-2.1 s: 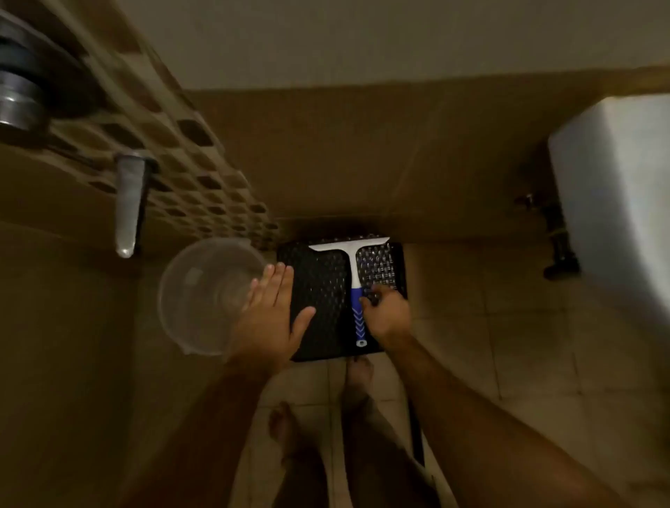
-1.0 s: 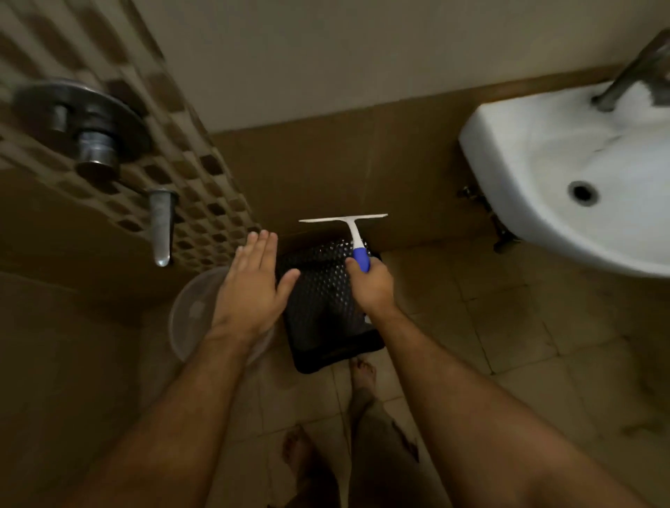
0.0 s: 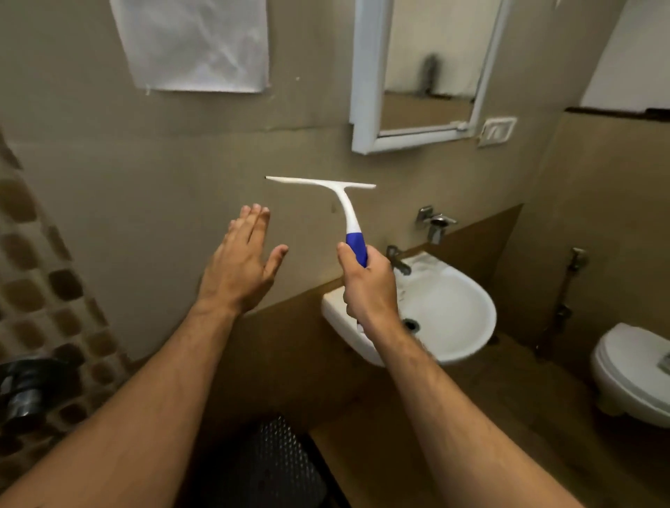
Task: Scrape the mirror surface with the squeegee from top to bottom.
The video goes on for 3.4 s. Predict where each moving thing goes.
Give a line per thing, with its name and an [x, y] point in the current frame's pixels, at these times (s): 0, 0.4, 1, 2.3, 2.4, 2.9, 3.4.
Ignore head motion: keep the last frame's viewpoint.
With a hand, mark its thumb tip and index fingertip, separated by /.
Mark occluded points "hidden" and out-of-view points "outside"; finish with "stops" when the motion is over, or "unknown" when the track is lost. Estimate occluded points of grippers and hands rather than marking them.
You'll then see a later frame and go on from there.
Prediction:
white squeegee with blue handle: [353, 224] [458, 117] outside outside outside outside outside
left hand: [282, 243]/[261, 206] [365, 116]/[350, 68] outside outside outside outside outside
right hand: [340, 242]/[343, 264] [470, 130]/[442, 152] outside/[482, 6] outside outside outside outside

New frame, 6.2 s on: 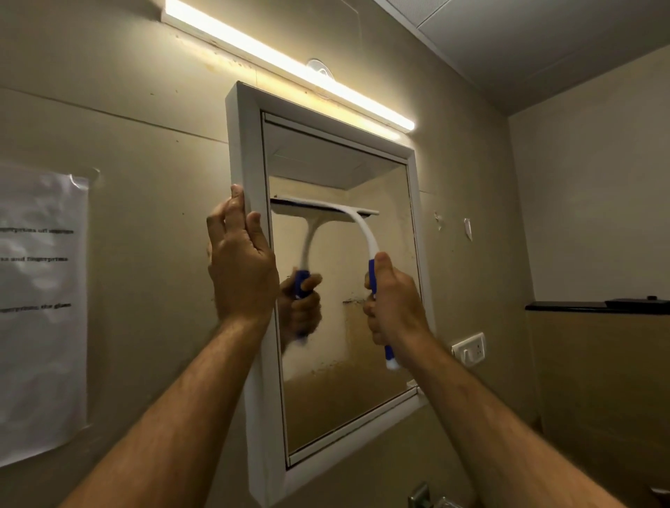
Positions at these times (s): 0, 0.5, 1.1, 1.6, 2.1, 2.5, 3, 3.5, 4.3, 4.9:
white squeegee with blue handle: [373, 247] [374, 260] [371, 269] [374, 274] [377, 307] [372, 326] [372, 335] [378, 350] [384, 364] [387, 365]
left hand: [251, 212]/[233, 185] [250, 218]/[232, 192] [249, 218]/[232, 192] [244, 218]/[236, 194] [240, 222]/[235, 200] [241, 230]/[237, 213] [241, 232]/[237, 215] [242, 233]/[240, 217] [242, 235]/[239, 221] [241, 234]/[240, 225]
right hand: [377, 255]/[361, 288] [382, 265]/[361, 291] [379, 274]/[362, 303] [380, 280]/[360, 309] [381, 315]/[366, 343] [377, 334]/[361, 364] [381, 344]/[358, 374] [385, 359]/[366, 393] [390, 375]/[376, 410] [396, 378]/[387, 417]

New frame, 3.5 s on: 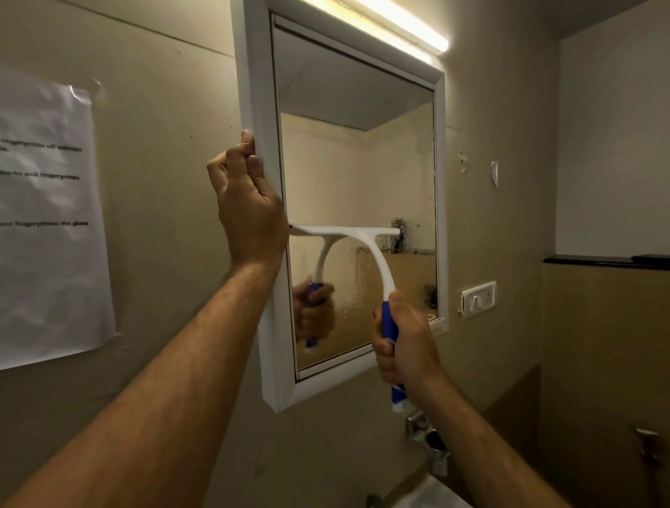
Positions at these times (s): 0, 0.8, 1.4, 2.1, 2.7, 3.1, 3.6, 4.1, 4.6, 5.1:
white squeegee with blue handle: [387, 282] [392, 295] [395, 296] [402, 303] [398, 293] [391, 321] [392, 294] [394, 291] [399, 327] [404, 348]
left hand: [251, 155]/[248, 139] [251, 158]/[248, 144] [250, 156]/[249, 147] [248, 158]/[247, 155] stops
right hand: [394, 290]/[373, 321] [397, 305]/[381, 336] [403, 308]/[391, 342] [409, 315]/[398, 350] [405, 308]/[392, 340] [397, 337]/[390, 371] [396, 311]/[388, 341] [399, 306]/[394, 339] [404, 343]/[399, 375] [410, 364]/[406, 396]

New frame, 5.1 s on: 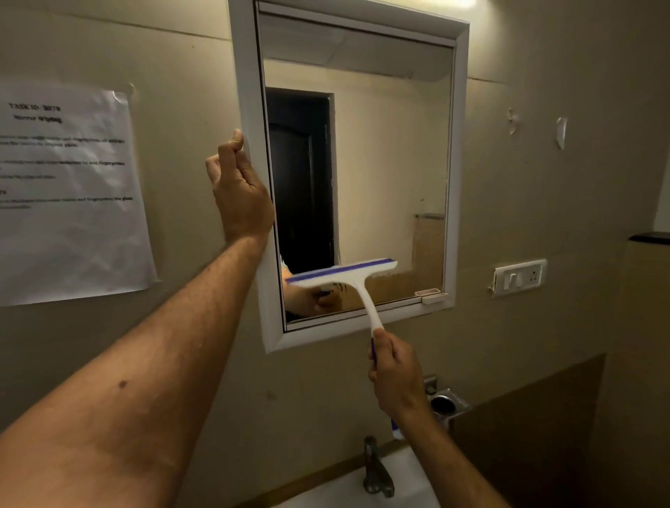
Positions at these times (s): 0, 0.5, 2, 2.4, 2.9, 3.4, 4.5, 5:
white squeegee with blue handle: [373, 316] [363, 279] [357, 223] [350, 164] [361, 252] [362, 281] [361, 309] [372, 285]
left hand: [238, 150]/[240, 143] [239, 151]/[241, 141] [239, 152]/[241, 139] [238, 154]/[240, 139] [240, 155]/[240, 141] [239, 155]/[240, 142] [242, 197]/[243, 183] [242, 197]/[245, 185]
right hand: [376, 331]/[367, 356] [366, 293]/[355, 320] [359, 232]/[346, 263] [356, 171]/[338, 201] [362, 265]/[352, 292] [366, 296]/[356, 322] [364, 325]/[356, 353] [376, 296]/[365, 327]

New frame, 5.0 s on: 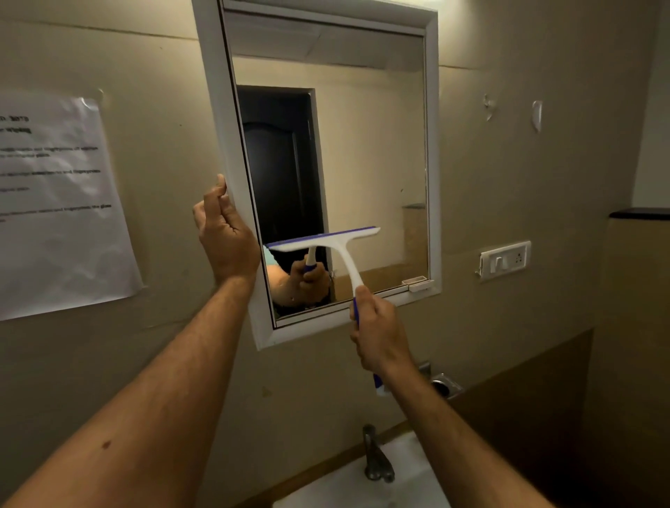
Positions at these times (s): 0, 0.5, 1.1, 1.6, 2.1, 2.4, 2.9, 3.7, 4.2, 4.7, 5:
white squeegee with blue handle: [355, 277] [347, 290] [351, 302] [351, 306] [357, 320] [356, 324] [348, 300] [354, 335] [360, 344] [362, 334] [365, 299]
right hand: [359, 287]/[350, 317] [352, 304]/[344, 332] [354, 316]/[348, 343] [354, 317]/[348, 345] [361, 331]/[352, 359] [360, 336]/[351, 365] [352, 309]/[343, 339] [358, 344]/[350, 372] [362, 354]/[355, 384] [367, 345]/[359, 374] [370, 308]/[361, 338]

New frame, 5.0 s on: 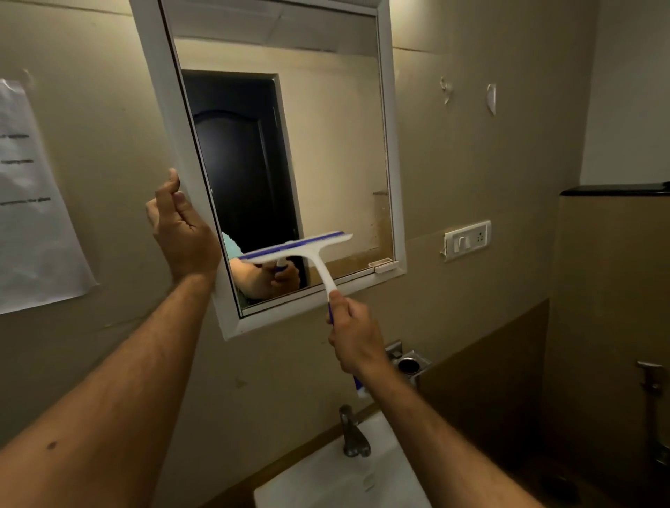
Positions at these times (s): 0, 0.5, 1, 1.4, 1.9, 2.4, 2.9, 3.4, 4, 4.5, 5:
white squeegee with blue handle: [328, 281] [338, 317] [333, 308] [335, 211] [346, 158] [343, 112] [339, 111] [354, 121] [361, 138] [367, 138] [360, 59]
left hand: [174, 194]/[174, 177] [176, 193]/[176, 175] [176, 191]/[178, 181] [175, 189]/[172, 176] [162, 120]/[148, 99] [163, 95]/[142, 66] [164, 96]/[140, 65] [164, 97]/[141, 67] stops
right hand: [333, 290]/[326, 320] [342, 326]/[335, 356] [337, 316]/[331, 345] [347, 218]/[333, 236] [356, 176]/[343, 186] [356, 127]/[343, 131] [355, 121]/[344, 121] [369, 131]/[361, 129] [377, 148]/[365, 149] [383, 148]/[373, 148] [382, 67]/[365, 72]

